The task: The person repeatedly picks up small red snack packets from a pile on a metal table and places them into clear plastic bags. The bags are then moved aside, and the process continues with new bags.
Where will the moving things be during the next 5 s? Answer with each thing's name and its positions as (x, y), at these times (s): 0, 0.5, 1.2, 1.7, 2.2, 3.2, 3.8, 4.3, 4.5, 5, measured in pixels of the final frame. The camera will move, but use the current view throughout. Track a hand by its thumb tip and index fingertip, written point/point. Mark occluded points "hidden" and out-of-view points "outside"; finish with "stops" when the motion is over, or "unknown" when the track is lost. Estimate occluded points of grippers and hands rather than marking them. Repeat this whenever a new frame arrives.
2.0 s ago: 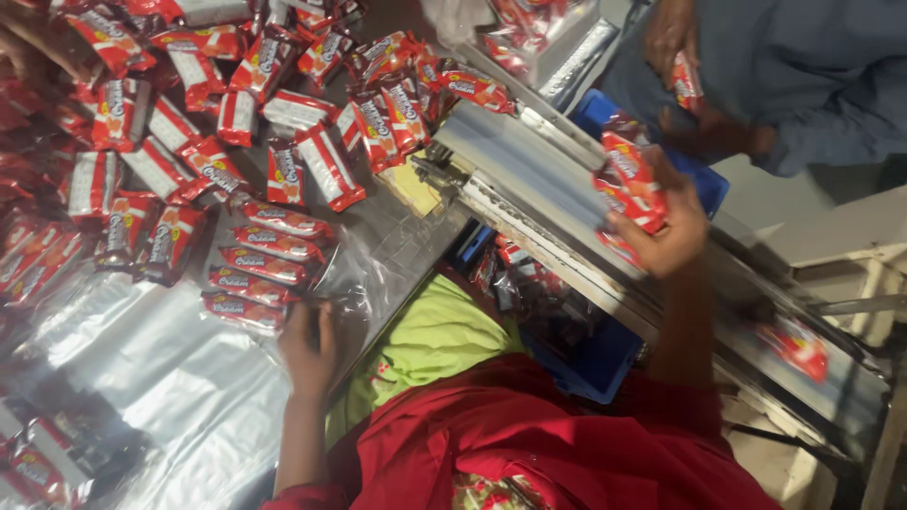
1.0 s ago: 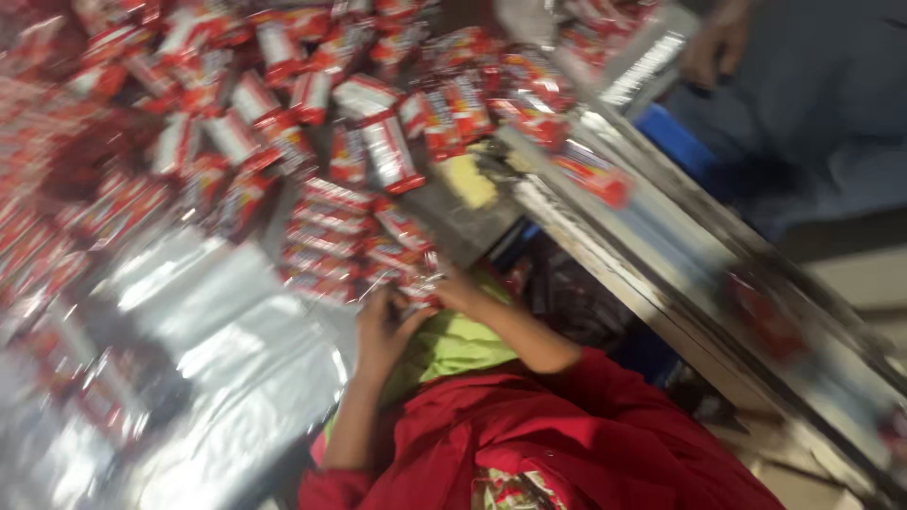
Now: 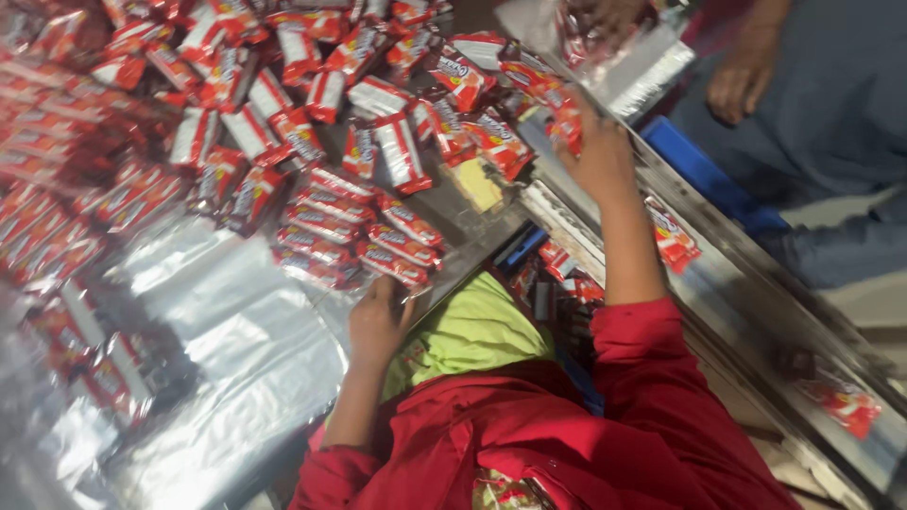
clear plastic bag: (357, 237) (355, 237) (284, 148) hidden hidden hidden hidden hidden hidden hidden
clear plastic bag: hidden hidden (219, 346) (246, 309) (285, 288) (360, 258) (363, 241) (380, 225) (392, 226) (381, 230)
bunch of red snack packets: (558, 113) (442, 321) hidden hidden hidden hidden hidden hidden hidden hidden
bunch of red snack packets: hidden hidden hidden hidden hidden (536, 204) (403, 256) (406, 225) (406, 225) (398, 234)
bunch of red snack packets: hidden hidden hidden hidden hidden hidden hidden hidden (591, 141) (432, 316)
left hand: (415, 295)/(396, 290) (393, 296)/(391, 302) (304, 397)/(290, 382) (319, 338)/(305, 325) (353, 299)/(337, 310) (414, 285)/(412, 271) (367, 309)/(363, 298) (418, 292)/(402, 284) (423, 289)/(411, 279) (382, 277)/(380, 278)
right hand: (558, 146)/(576, 98) (434, 302)/(431, 279) (293, 132)/(288, 132) (269, 190)/(256, 196) (597, 174)/(616, 124) (528, 256)/(559, 174) (407, 271)/(409, 240) (539, 183)/(559, 128) (591, 170)/(596, 126) (448, 327)/(434, 292)

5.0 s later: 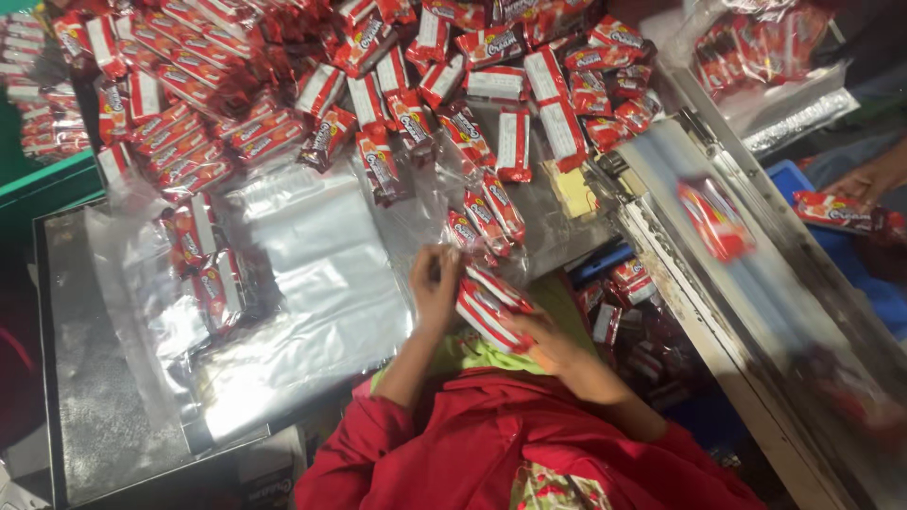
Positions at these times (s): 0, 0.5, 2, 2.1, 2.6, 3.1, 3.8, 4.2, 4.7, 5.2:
clear plastic bag: (468, 213) (476, 213) (504, 220) (494, 218) (468, 192) (467, 197) (468, 204) (447, 206) outside hidden
clear plastic bag: hidden hidden hidden hidden hidden hidden hidden (299, 266) (299, 266) (361, 232)
bunch of red snack packets: (485, 220) (488, 188) (497, 183) (488, 178) (472, 156) (472, 156) (440, 162) (419, 176) hidden hidden
bunch of red snack packets: (496, 307) (444, 222) (465, 224) (455, 223) (430, 194) (430, 194) (412, 202) (397, 217) hidden hidden
bunch of red snack packets: hidden hidden (540, 243) (531, 233) (507, 221) (507, 221) (505, 208) (482, 201) hidden hidden
bunch of red snack packets: hidden hidden hidden hidden hidden (743, 175) (497, 264) (469, 247) hidden hidden
left hand: (457, 258)/(454, 259) (494, 282)/(495, 270) (545, 303)/(545, 292) (549, 316)/(550, 301) (499, 270)/(464, 237) (503, 273)/(468, 241) (494, 286)/(489, 283) (497, 299)/(496, 284) (372, 356)/(370, 313) (427, 323)/(430, 281)
right hand: (507, 322)/(498, 285) (554, 311)/(537, 276) (537, 288)/(567, 246) (542, 254)/(557, 224) (719, 266)/(780, 217) (739, 198)/(799, 148) (508, 270)/(519, 260) (487, 258)/(484, 245) outside (677, 224)/(734, 189)

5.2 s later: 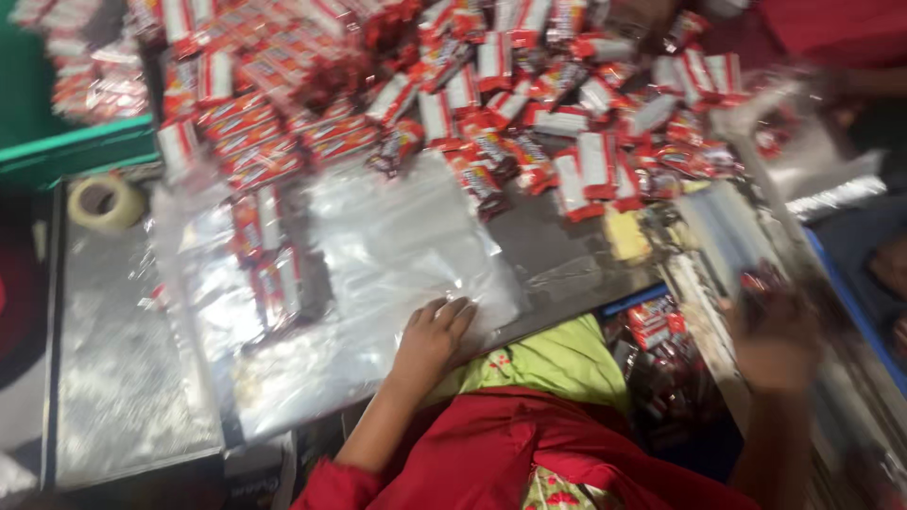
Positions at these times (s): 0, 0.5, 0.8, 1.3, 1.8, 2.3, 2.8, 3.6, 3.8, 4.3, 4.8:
clear plastic bag: (425, 255) (482, 274) (485, 269) (479, 247) (499, 249) (505, 253) (523, 235) (550, 251) (543, 244) (526, 242) (574, 244)
red snack packet: (761, 290) (627, 141) hidden hidden hidden hidden hidden hidden hidden hidden hidden
bunch of red snack packets: hidden hidden hidden (702, 240) (615, 274) (499, 260) (511, 243) (537, 261) (537, 251) (533, 223) (561, 244)
bunch of red snack packets: hidden hidden hidden hidden hidden hidden hidden (700, 254) (539, 339) (486, 243) (511, 249)
red snack packet: hidden hidden hidden hidden hidden hidden hidden hidden hidden (807, 411) (780, 300)
left hand: (460, 350)/(470, 310) (483, 336)/(480, 320) (467, 335)/(475, 328) (495, 307)/(503, 294) (526, 309)/(530, 291) (511, 296)/(509, 282) (517, 301)/(506, 287) (523, 297)/(517, 296) (501, 267)/(502, 274) (510, 311)/(484, 283) (531, 316)/(533, 296)
right hand: (713, 294)/(773, 272) (606, 152)/(639, 114) (735, 265)/(780, 233) (705, 287)/(747, 235) (597, 314)/(672, 252) (507, 313)/(512, 286) (547, 363)/(543, 319) (686, 283)/(724, 235) (563, 351)/(545, 316) (525, 306)/(525, 291) (761, 311)/(811, 284)

